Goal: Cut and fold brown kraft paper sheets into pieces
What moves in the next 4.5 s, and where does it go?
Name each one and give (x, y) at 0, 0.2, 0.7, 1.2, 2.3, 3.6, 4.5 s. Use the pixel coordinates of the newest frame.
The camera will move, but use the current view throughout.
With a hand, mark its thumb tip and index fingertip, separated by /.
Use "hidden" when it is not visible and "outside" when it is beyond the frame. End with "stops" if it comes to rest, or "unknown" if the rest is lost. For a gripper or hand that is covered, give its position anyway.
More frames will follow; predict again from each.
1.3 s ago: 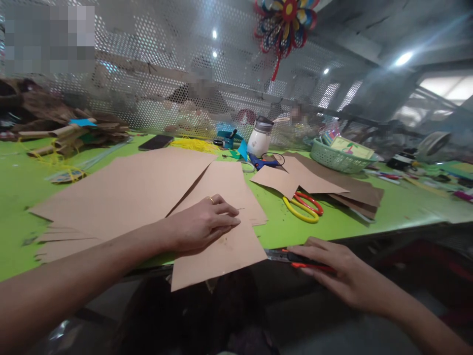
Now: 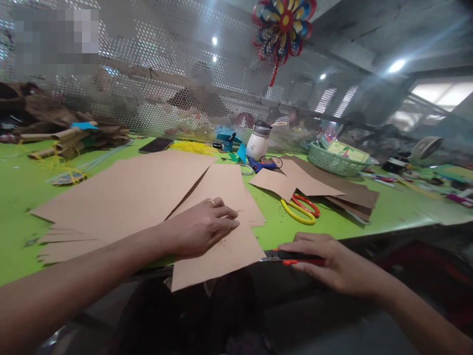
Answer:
orange-handled scissors: (290, 257) (293, 263) (282, 264) (277, 268) (259, 278) (238, 290) (228, 292)
right hand: (296, 267)/(278, 250) (302, 274)/(284, 255) (289, 274)/(272, 256) (286, 279)/(269, 260) (269, 290)/(254, 273) (248, 305)/(233, 284) (240, 309)/(222, 292)

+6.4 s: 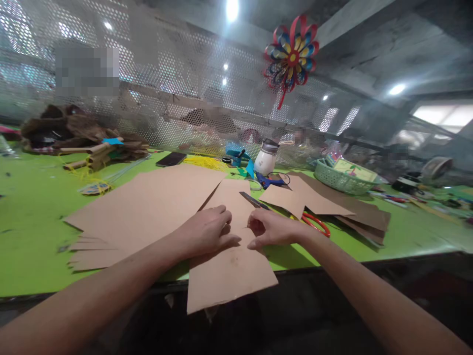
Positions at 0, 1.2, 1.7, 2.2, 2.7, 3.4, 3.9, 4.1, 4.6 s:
folded kraft paper piece: (231, 266) hidden (282, 200) hidden hidden hidden hidden hidden hidden
stack of small kraft paper pieces: (284, 199) hidden (282, 202) (287, 172) (240, 195) (241, 207) (243, 212) (241, 210) (240, 205)
left hand: (239, 239)/(227, 231) (229, 228)/(226, 221) (230, 228)/(226, 225) (230, 230)/(230, 223) (219, 190)/(208, 167) (224, 207)/(227, 196) (232, 218)/(242, 210) (234, 210)/(240, 208) unknown

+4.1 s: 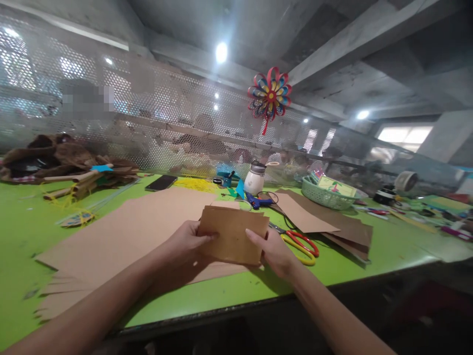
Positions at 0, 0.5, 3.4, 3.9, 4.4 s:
stack of small kraft paper pieces: (233, 235) (232, 229) (283, 217) stops
long kraft paper sheet: (305, 216) (305, 216) (324, 178) (242, 205) (220, 245)
right hand: (249, 230)/(245, 225) (245, 233)/(241, 233) (327, 208)/(330, 220) (267, 246)/(267, 263) (268, 291)/(264, 321)

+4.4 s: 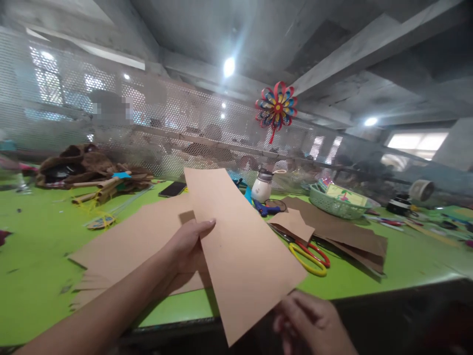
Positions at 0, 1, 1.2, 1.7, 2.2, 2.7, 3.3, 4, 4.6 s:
long kraft paper sheet: (238, 247) (237, 228) (237, 224) (240, 215) (238, 217) (238, 220) (240, 223) (243, 224) (243, 228)
left hand: (219, 224)/(225, 223) (230, 240)/(236, 239) (231, 235)/(242, 234) (231, 237)/(240, 228) (227, 227)/(229, 216) (234, 238)/(231, 216) (232, 242)/(230, 216) (235, 243)/(233, 216) (233, 245)/(233, 221)
right hand: (281, 296)/(277, 328) (264, 263)/(257, 271) (261, 247)/(254, 253) (258, 229)/(255, 238) (255, 231)/(259, 244) (257, 235)/(257, 235) (262, 229)/(259, 225) (262, 229)/(261, 238) (262, 230)/(261, 240)

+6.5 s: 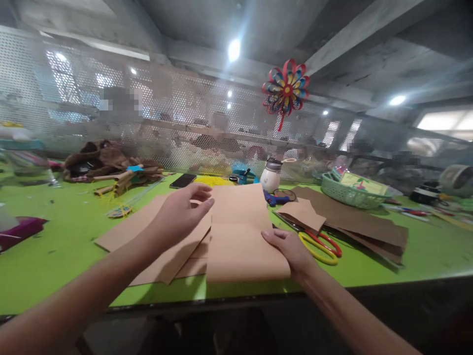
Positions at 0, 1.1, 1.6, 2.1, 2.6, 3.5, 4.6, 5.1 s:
long kraft paper sheet: (242, 235) (236, 247) (238, 247) (239, 246) (243, 248) (243, 249) (246, 259) (253, 257)
left hand: (219, 201)/(215, 195) (246, 313)/(249, 271) (242, 313)/(249, 274) (241, 311)/(249, 272) (241, 304)/(249, 275) (246, 310)/(249, 272) (243, 303)/(254, 280) (226, 268)/(244, 246)
right hand: (261, 232)/(258, 239) (261, 322)/(249, 272) (255, 317)/(249, 276) (257, 303)/(249, 275) (269, 258)/(262, 247) (244, 220)/(245, 222) (246, 250)/(238, 244) (265, 256)/(251, 224)

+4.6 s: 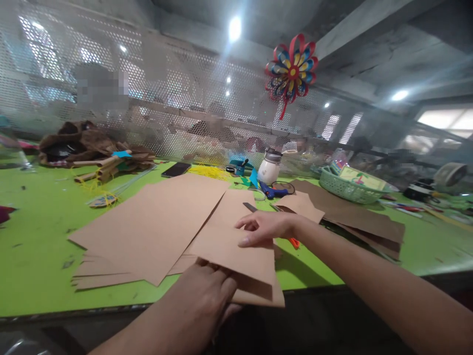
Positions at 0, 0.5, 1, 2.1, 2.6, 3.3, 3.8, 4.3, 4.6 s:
long kraft paper sheet: (240, 256) (249, 255) (243, 205) (241, 203) (244, 214) (248, 224) (250, 224) (249, 223) (246, 219)
left hand: (236, 303)/(249, 279) (219, 267)/(239, 243) (228, 187)/(230, 184) (248, 215)/(239, 194) (246, 215)/(242, 204) (253, 225)/(255, 208) (254, 224)/(257, 214) (252, 219)/(256, 211) (245, 213)/(249, 213)
right hand: (241, 247)/(232, 240) (262, 254)/(248, 218) (251, 208)/(263, 183) (238, 231)/(248, 207) (258, 209)/(250, 199) (251, 217)/(250, 211) (251, 219)/(251, 212) (249, 215)/(251, 208) (259, 213)/(250, 210)

